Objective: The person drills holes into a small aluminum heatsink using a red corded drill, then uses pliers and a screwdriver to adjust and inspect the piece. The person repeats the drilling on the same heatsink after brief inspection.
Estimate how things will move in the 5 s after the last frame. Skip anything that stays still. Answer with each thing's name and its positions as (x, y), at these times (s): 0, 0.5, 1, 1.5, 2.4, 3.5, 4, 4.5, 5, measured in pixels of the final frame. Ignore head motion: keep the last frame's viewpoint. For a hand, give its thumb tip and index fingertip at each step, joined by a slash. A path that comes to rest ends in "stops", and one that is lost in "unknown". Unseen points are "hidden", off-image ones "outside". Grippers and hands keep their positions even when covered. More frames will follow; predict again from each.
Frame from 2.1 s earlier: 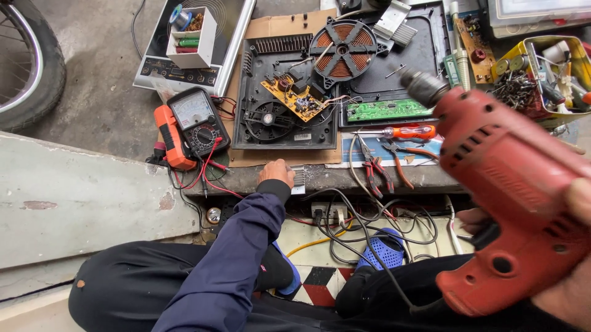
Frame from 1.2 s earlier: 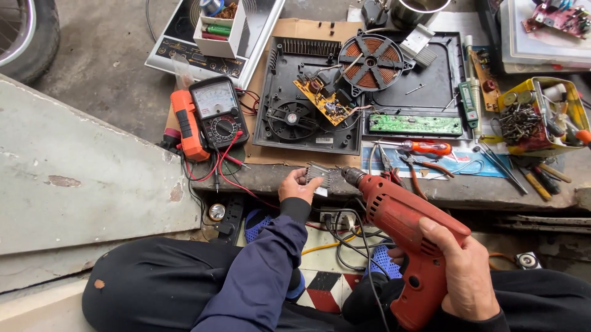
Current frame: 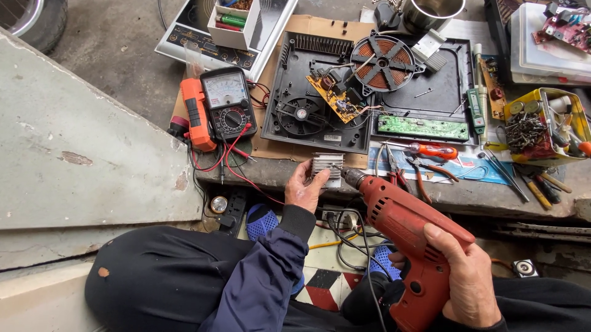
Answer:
red corded drill: (414, 229) (413, 229) (411, 227) (413, 230) (414, 230) (434, 236) (467, 234) (467, 230) (486, 234)
finned aluminum heatsink: (327, 169) (328, 168) (327, 169) (329, 171) (330, 178) (333, 162) (368, 161) (372, 161) (373, 170)
left hand: (326, 174)/(317, 162) (327, 174)/(319, 159) (328, 176)/(318, 159) (328, 178)/(320, 162) (327, 186)/(322, 171) (332, 175)/(323, 155) (366, 171)/(359, 153) (371, 170)/(363, 155) (361, 188)/(373, 173)
right hand: (434, 231)/(419, 221) (429, 233)/(421, 223) (428, 230)/(418, 221) (431, 232)/(421, 225) (411, 229)/(409, 223) (460, 236)/(431, 233) (487, 234)/(459, 226) (490, 233)/(458, 224) (515, 239)/(479, 226)

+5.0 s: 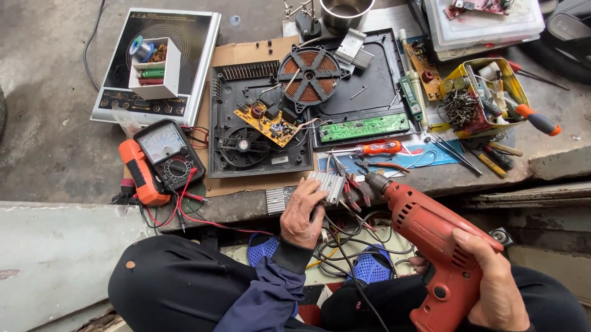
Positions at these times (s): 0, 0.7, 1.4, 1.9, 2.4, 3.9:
red corded drill: (439, 232) (423, 231) (375, 222) (372, 219) (460, 207) (469, 153)
finned aluminum heatsink: (326, 187) (327, 198) (326, 204) (326, 202) (322, 193) (324, 187)
left hand: (320, 206)/(325, 192) (320, 204)/(312, 199) (320, 209)/(314, 208) (320, 207)/(313, 207) (311, 194)/(308, 190) (317, 187)/(317, 181)
right hand: (462, 235)/(434, 223) (445, 233)/(424, 223) (380, 222)/(374, 220) (381, 216)/(376, 218) (492, 215)/(473, 197) (455, 160)/(458, 154)

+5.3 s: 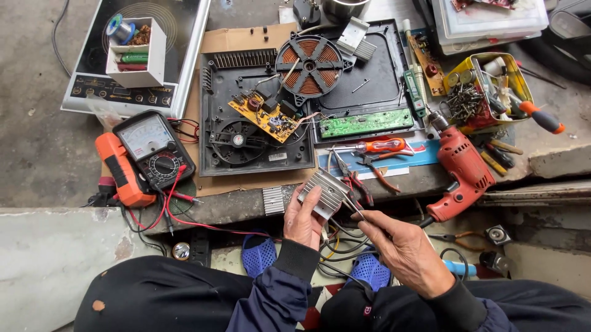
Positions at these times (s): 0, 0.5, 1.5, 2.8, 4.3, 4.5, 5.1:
finned aluminum heatsink: (324, 193) (324, 200) (336, 209) (325, 194) (316, 187) stops
red-handled long-nose pliers: (351, 180) (351, 180) (351, 180) (351, 180) (362, 174) (359, 183) (328, 198)
thin metal rod: (353, 206) (353, 222) (359, 221) hidden hidden hidden hidden
left hand: (315, 194)/(310, 183) (317, 200)/(311, 185) (325, 200)/(319, 192) (320, 204)/(316, 196) (317, 200)/(312, 201) stops
right hand: (364, 228)/(354, 219) (370, 241)/(365, 230) (363, 231)/(354, 231) (336, 218)/(333, 219) (357, 186)/(366, 183) (353, 196)/(353, 191) (325, 215)/(329, 211)

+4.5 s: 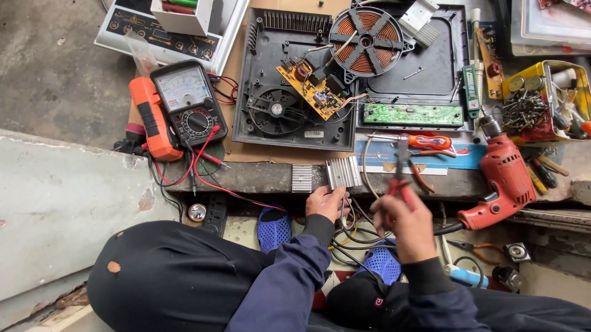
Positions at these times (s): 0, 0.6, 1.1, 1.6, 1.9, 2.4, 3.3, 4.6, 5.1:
finned aluminum heatsink: (343, 173) (342, 173) (343, 172) (346, 173) (344, 174) (341, 175) (343, 174) (330, 173) (331, 207)
red-handled long-nose pliers: (401, 180) (360, 190) (359, 194) (360, 194) (354, 198) (358, 192) (390, 170) stops
orange-handled screwdriver: (422, 142) (422, 142) (422, 142) (422, 142) (422, 142) (422, 142) (422, 142) (418, 147) (493, 237)
left hand: (345, 188)/(337, 188) (343, 185)/(336, 188) (339, 185)/(332, 187) (344, 186)/(336, 190) (341, 188)/(334, 191) (342, 188)/(335, 190) (336, 188)/(330, 189) (318, 158)/(333, 147) (302, 182)/(340, 187)
right hand: (392, 193)/(391, 187) (354, 206)/(359, 203) (360, 205)/(363, 200) (353, 217)/(361, 224) (358, 210)/(364, 207) (352, 213)/(362, 223) (386, 189)/(395, 198) (423, 158)/(426, 146) (491, 256)/(494, 225)

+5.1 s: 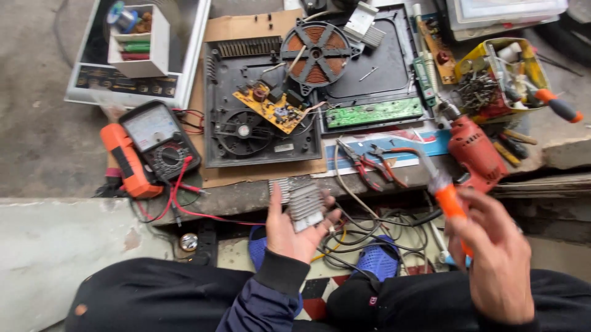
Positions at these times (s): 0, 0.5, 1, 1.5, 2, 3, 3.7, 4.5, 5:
finned aluminum heatsink: (306, 205) (301, 225) (297, 220) (300, 216) (298, 211) (305, 213) (306, 211) (336, 160) (377, 108)
orange-handled screwdriver: (450, 205) (382, 281) (376, 279) (372, 278) (366, 280) (372, 277) (366, 280) (386, 209) (435, 148)
left hand: (273, 187)/(312, 184) (271, 216)/(303, 204) (270, 215)/(296, 202) (283, 213)/(294, 217) (285, 214)/(291, 211) (289, 212)/(295, 217) (295, 214)/(299, 216) (335, 157)/(327, 164) (402, 85)/(383, 102)
right hand: (453, 223)/(454, 194) (379, 296)/(380, 264) (372, 295)/(374, 266) (370, 293)/(371, 263) (380, 273)/(375, 304) (367, 272)/(360, 263) (362, 267)/(342, 292) (375, 217)/(392, 202) (417, 158)/(427, 144)

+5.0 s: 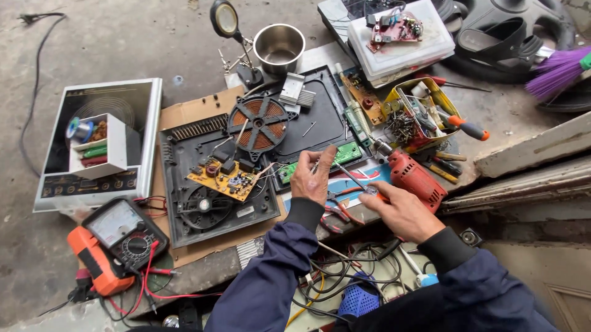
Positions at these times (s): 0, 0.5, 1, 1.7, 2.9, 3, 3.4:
finned aluminum heatsink: (316, 167) (334, 172) (343, 169) (308, 219) (289, 231) (286, 237) (291, 270)
orange-handled screwdriver: (375, 193) (379, 190) (393, 195) (397, 213) (346, 243) (338, 262) (326, 279)
left hand: (329, 147)/(323, 159) (353, 156)/(342, 168) (358, 152)/(349, 167) (289, 208)/(303, 209) (263, 229)/(282, 221) (261, 237)/(279, 224) (276, 279)/(287, 259)
right hand: (363, 204)/(372, 186) (367, 182)/(366, 199) (378, 189)/(387, 188) (379, 170)/(383, 154) (321, 201)/(321, 187) (310, 222)/(307, 215) (294, 265)/(295, 257)

